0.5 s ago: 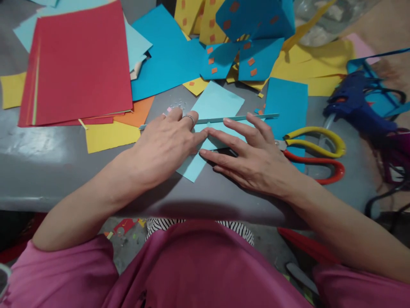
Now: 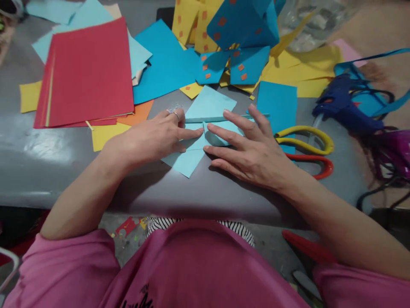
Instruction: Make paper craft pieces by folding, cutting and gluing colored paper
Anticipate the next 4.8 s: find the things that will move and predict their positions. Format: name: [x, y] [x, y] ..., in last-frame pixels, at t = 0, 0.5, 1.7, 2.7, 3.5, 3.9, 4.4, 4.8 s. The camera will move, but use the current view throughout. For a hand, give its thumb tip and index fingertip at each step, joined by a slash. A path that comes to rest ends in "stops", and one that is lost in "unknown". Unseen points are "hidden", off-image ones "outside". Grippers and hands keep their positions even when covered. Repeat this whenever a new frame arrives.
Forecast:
left hand: [183, 140]/[201, 134] [192, 142]/[197, 121] [196, 128]/[193, 118] [194, 124]/[194, 121] [203, 125]/[195, 123] [197, 126]/[190, 124] [188, 130]/[192, 125] [187, 126]/[189, 131]
right hand: [210, 162]/[203, 152] [209, 160]/[202, 151] [207, 160]/[198, 139] [210, 158]/[206, 143] [224, 139]/[213, 135] [235, 134]/[218, 123] [211, 149]/[209, 142] [212, 150]/[206, 142]

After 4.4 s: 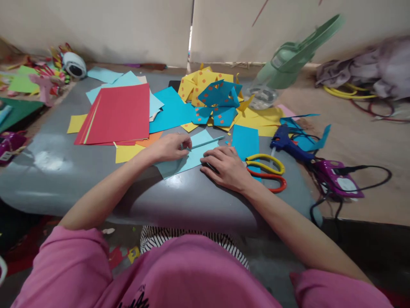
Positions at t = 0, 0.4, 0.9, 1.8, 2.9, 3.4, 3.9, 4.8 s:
left hand: [185, 152]/[188, 149] [185, 150]/[186, 154] [184, 152]/[187, 155] [190, 157]/[191, 155] [187, 157]/[189, 159] [184, 156]/[188, 158] [192, 155]/[189, 156] [191, 156]/[189, 154]
right hand: [201, 167]/[200, 162] [202, 167]/[198, 162] [202, 165]/[197, 168] [202, 159]/[201, 160] [200, 159]/[202, 163] [202, 158]/[203, 161] stops

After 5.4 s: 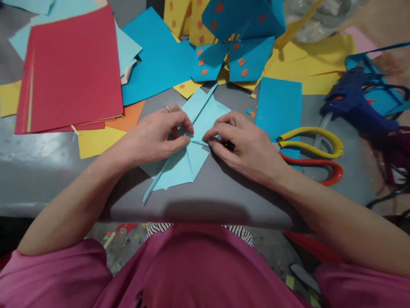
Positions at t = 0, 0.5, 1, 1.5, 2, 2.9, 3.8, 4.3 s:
light blue folded paper butterfly: [193, 138] [195, 140] [198, 140] [197, 140] [199, 140] [202, 133] [197, 132] [181, 142]
left hand: [187, 136]/[188, 134] [190, 141]/[188, 141] [191, 139]/[189, 137] [189, 136]/[193, 134] [189, 137]/[195, 143] [191, 144]/[196, 141] [188, 157]/[195, 144] [157, 162]/[163, 163]
right hand: [212, 140]/[204, 140] [207, 141]/[206, 143] [208, 139]/[208, 142] [209, 139]/[207, 140] [220, 137]/[208, 139] [225, 155]/[206, 150] [220, 154]/[203, 144] [213, 155]/[202, 136]

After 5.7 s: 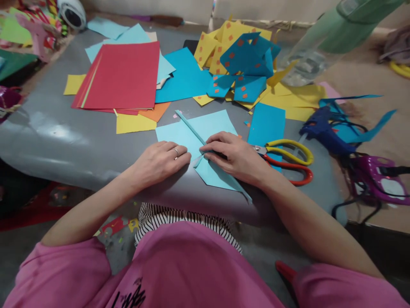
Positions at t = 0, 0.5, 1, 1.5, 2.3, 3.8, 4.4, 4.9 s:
left hand: [186, 158]/[184, 159] [191, 160]/[183, 156] [187, 150]/[179, 154] [189, 151]/[185, 149] [187, 152]/[181, 156] [182, 148]/[180, 150] stops
right hand: [206, 153]/[199, 151] [203, 161]/[200, 156] [201, 158]/[199, 153] [195, 150]/[196, 152] [202, 159]/[199, 158] [204, 158]/[199, 153] [204, 158]/[198, 155] [205, 152]/[202, 154]

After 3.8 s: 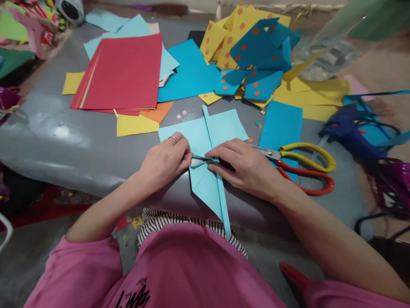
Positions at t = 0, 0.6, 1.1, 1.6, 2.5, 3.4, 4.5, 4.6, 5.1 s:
right hand: [210, 164]/[205, 157] [210, 163]/[204, 160] [211, 157]/[208, 158] [209, 158]/[207, 159] [209, 159]/[207, 159] [200, 163]/[199, 155] [202, 165]/[198, 155] stops

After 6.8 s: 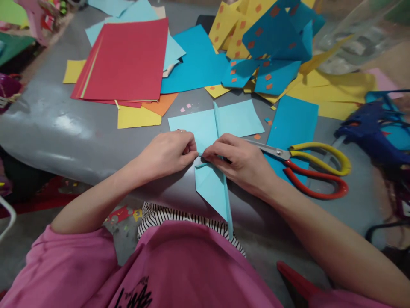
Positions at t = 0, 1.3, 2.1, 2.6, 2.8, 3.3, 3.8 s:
left hand: [193, 151]/[189, 154] [184, 156]/[198, 152] [186, 163]/[196, 157] [185, 166]/[201, 156] [186, 167]/[201, 158] [188, 165]/[201, 157] [179, 166]/[193, 159]
right hand: [208, 154]/[203, 156] [208, 158]/[203, 158] [222, 157]/[206, 158] [220, 159]/[205, 161] [226, 157]/[209, 160] [225, 159]/[210, 161] [224, 157]/[213, 159]

